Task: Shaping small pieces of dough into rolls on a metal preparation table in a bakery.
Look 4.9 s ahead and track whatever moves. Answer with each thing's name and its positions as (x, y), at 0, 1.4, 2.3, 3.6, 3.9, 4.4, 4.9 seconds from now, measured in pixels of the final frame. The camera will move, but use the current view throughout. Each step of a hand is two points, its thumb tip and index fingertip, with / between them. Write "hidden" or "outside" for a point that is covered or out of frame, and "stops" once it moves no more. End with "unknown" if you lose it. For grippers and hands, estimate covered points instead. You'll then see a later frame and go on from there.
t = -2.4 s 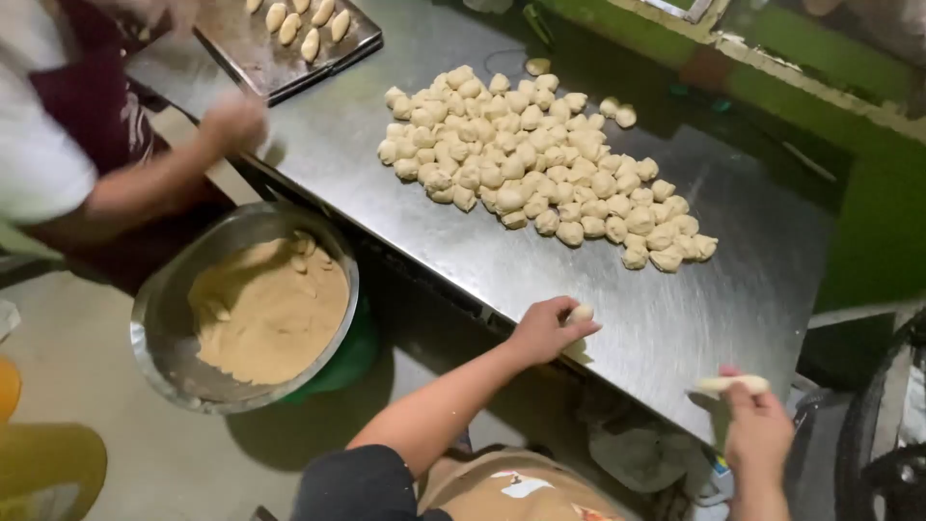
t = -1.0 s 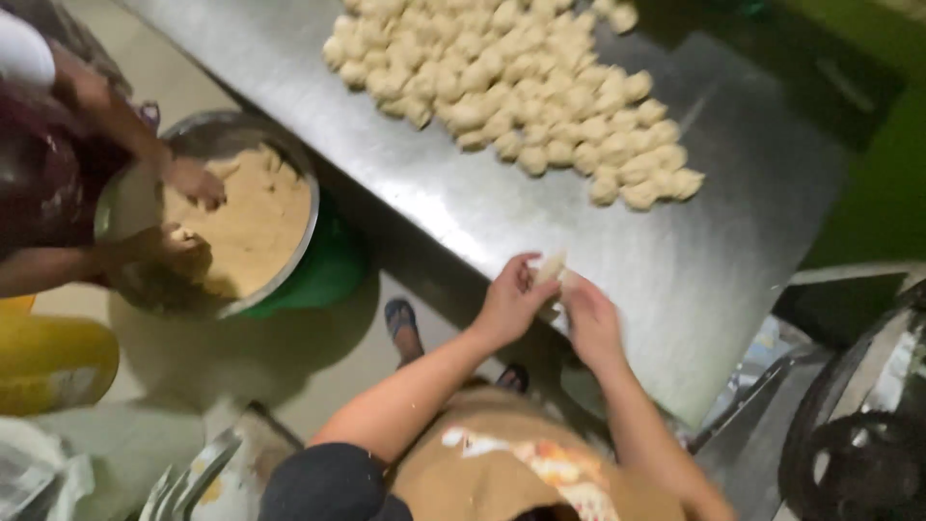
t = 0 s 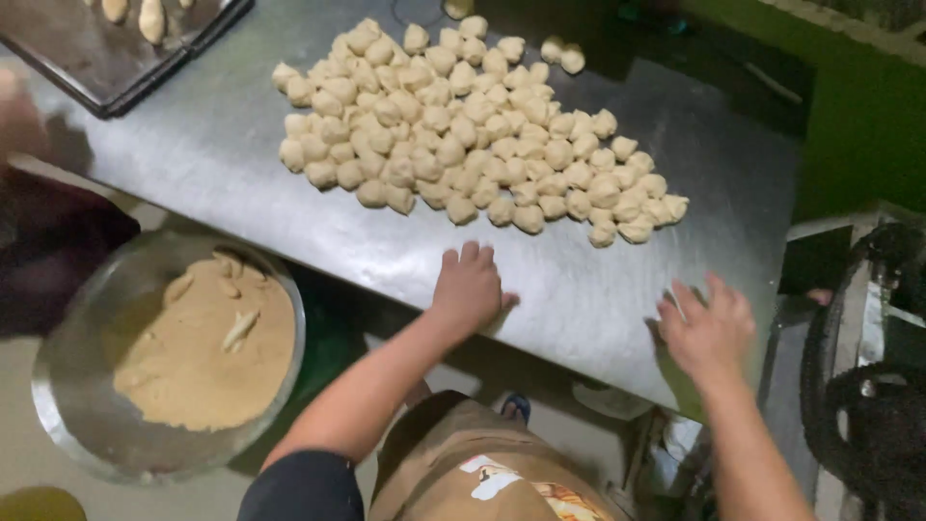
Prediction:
small dough piece: hidden (506, 292) (549, 324) (238, 333) (238, 333) (238, 333) hidden
small dough piece: hidden (671, 328) (660, 346) (246, 345) (246, 345) (246, 345) hidden
small dough piece: hidden hidden hidden hidden (695, 348) (697, 363) (700, 378)
left hand: (516, 298)/(488, 271) (520, 313)/(503, 267) (601, 343)/(593, 324) (607, 280)/(564, 275) (594, 256)/(565, 268) (581, 321)/(564, 283) (551, 346)/(560, 318)
right hand: (665, 305)/(676, 285) (645, 330)/(683, 304) (691, 353)/(703, 350) (660, 312)/(684, 280) (667, 286)/(682, 318) (671, 345)/(695, 317) (686, 377)/(702, 361)

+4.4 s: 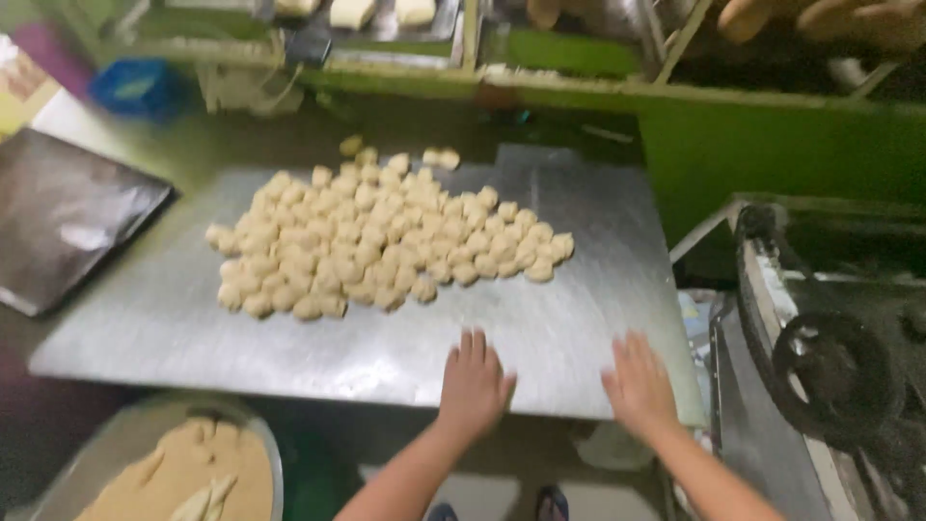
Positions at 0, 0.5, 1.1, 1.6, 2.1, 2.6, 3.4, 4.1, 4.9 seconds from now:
small dough piece: hidden (498, 399) (547, 320) (397, 411) hidden hidden hidden hidden hidden
small dough piece: (637, 382) (644, 395) (613, 329) (432, 418) hidden hidden hidden hidden hidden
small dough piece: hidden hidden hidden (425, 286) (416, 288) hidden hidden (473, 394) (497, 367)
small dough piece: hidden hidden hidden hidden (558, 285) hidden hidden (631, 384) (620, 372)
left hand: (513, 375)/(489, 347) (498, 409)/(498, 379) (543, 283)/(509, 256) (417, 410)/(386, 393) (433, 309)/(431, 305) (516, 329)/(485, 334) (499, 324)/(478, 336) (478, 389)/(461, 399) (501, 378)/(487, 357)
right hand: (606, 372)/(618, 341) (632, 398)/(641, 379) (606, 284)/(618, 268) (475, 350)/(460, 328) (596, 292)/(602, 280) (571, 344)/(581, 317) (585, 329)/(600, 316) (619, 383)/(629, 385) (607, 380)/(611, 357)

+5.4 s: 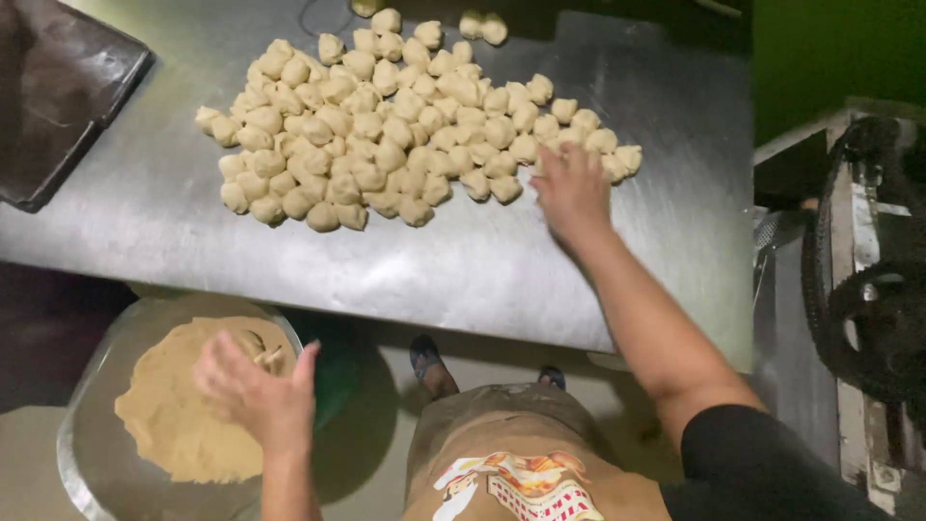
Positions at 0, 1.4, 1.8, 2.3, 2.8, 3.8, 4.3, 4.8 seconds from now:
small dough piece: hidden (471, 280) (537, 234) (478, 304) (477, 312) (376, 349) (260, 390) (260, 390)
small dough piece: hidden (668, 287) (655, 281) (643, 308) (645, 299) (385, 352) (252, 399) (252, 399)
small dough piece: hidden hidden hidden hidden hidden (489, 194) (420, 208) hidden
left hand: (314, 346)/(221, 334) (548, 206)/(519, 210) (553, 226)/(511, 247) (522, 298)/(522, 262) (535, 319)/(524, 301) (437, 358)/(394, 334) (462, 233)/(458, 235) (549, 255)/(512, 246)
right hand: (534, 180)/(542, 148) (647, 196)/(676, 216) (644, 224)/(666, 260) (677, 292)/(690, 260) (690, 317)/(700, 305) (507, 276)/(497, 239) (609, 240)/(622, 218) (572, 260)/(589, 222)

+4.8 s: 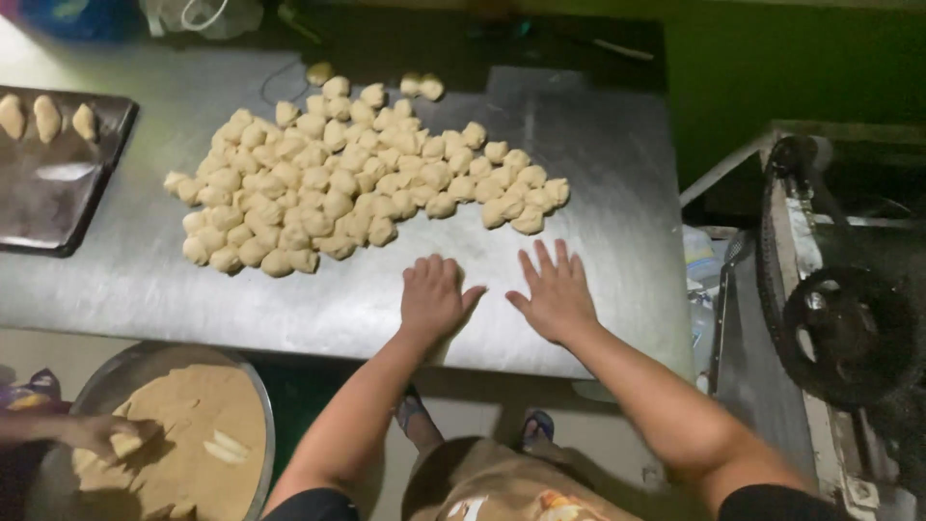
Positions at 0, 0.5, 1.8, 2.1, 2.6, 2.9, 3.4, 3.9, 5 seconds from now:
small dough piece: hidden hidden (444, 348) (476, 288) (479, 276) (462, 333) (148, 391) hidden hidden
small dough piece: hidden hidden (554, 314) (520, 271) (516, 272) (509, 318) (151, 396) hidden hidden
small dough piece: hidden hidden hidden hidden hidden hidden hidden (641, 248) (609, 303)
left hand: (483, 289)/(451, 283) (468, 265)/(446, 280) (451, 328)/(445, 292) (481, 249)/(445, 214) (465, 250)/(421, 226) (465, 343)/(458, 333) (317, 326)/(275, 301) (386, 203)/(387, 202) (423, 248)/(426, 254)
right hand: (505, 292)/(523, 257) (509, 266)/(539, 276) (557, 334)/(572, 304) (524, 237)/(562, 218) (516, 242)/(561, 204) (505, 322)/(507, 312) (430, 208)/(443, 199) (633, 252)/(653, 235) (596, 266)/(589, 264)

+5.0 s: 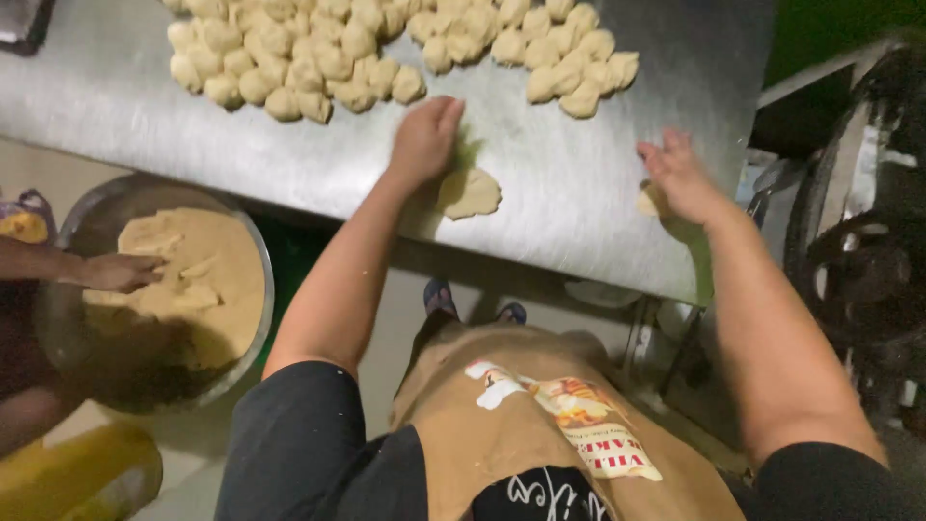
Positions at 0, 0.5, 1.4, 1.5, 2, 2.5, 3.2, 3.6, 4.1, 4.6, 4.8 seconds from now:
small dough piece: (469, 192) (483, 207) hidden hidden hidden hidden (458, 210) (458, 203) (458, 195) (282, 259) (213, 284)
small dough piece: hidden hidden (528, 141) hidden hidden hidden (562, 204) (540, 201) (566, 176) (321, 249) (223, 278)
left hand: (459, 101)/(460, 110) (471, 190)/(469, 179) (443, 140)/(413, 149) (451, 149)/(412, 120) (475, 128)/(441, 143) (456, 140)/(422, 137) (467, 226)/(443, 221) (470, 194)/(452, 150) (451, 224)/(431, 223) (247, 231)/(170, 228) (376, 114)/(356, 93)
right hand: (652, 156)/(640, 152) (491, 185)/(491, 176) (519, 165)/(527, 140) (535, 158)/(539, 145) (487, 124)/(523, 126) (518, 163)/(535, 118) (543, 220)/(556, 204) (510, 201)/(516, 160) (543, 204)/(549, 205) (407, 111)/(421, 54) (435, 77)/(443, 60)

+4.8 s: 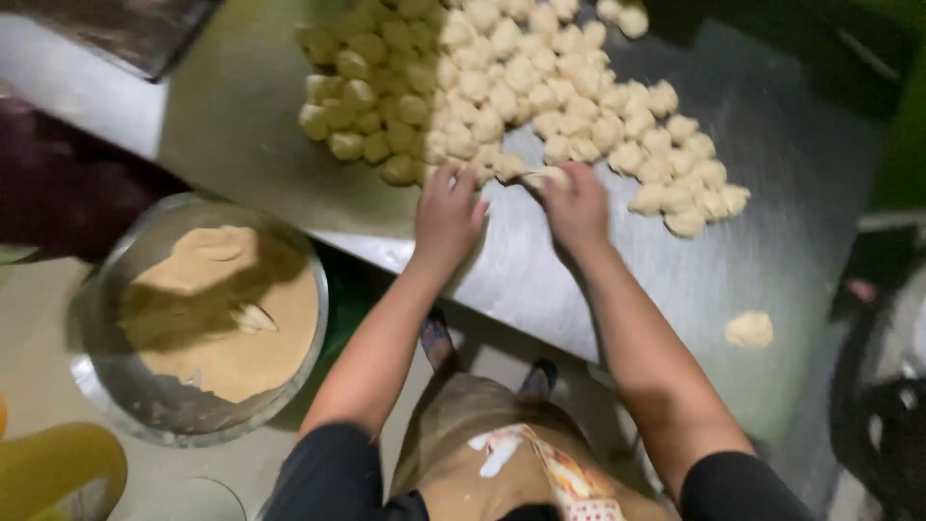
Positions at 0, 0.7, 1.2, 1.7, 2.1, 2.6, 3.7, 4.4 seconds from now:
small dough piece: (466, 172) (616, 295) hidden hidden hidden (580, 340) (509, 370) hidden
small dough piece: (547, 177) (751, 291) (707, 329) (668, 361) (641, 384) (655, 355) (518, 376) hidden
small dough piece: (506, 165) (506, 165) (506, 165) (506, 165) (506, 165) (506, 165) (506, 165) (515, 214)
left hand: (485, 203)/(474, 183) (628, 310)/(628, 290) (634, 300)/(596, 280) (627, 262)/(583, 265) (585, 370)/(577, 321) (587, 353)/(566, 347) (537, 377)/(510, 348) (569, 226)/(538, 226)
right hand: (545, 179)/(556, 166) (778, 300)/(777, 268) (619, 312)/(666, 262) (631, 279)/(653, 300) (623, 400)/(654, 358) (641, 363)/(657, 344) (551, 387)/(537, 337) (729, 301)/(762, 273)

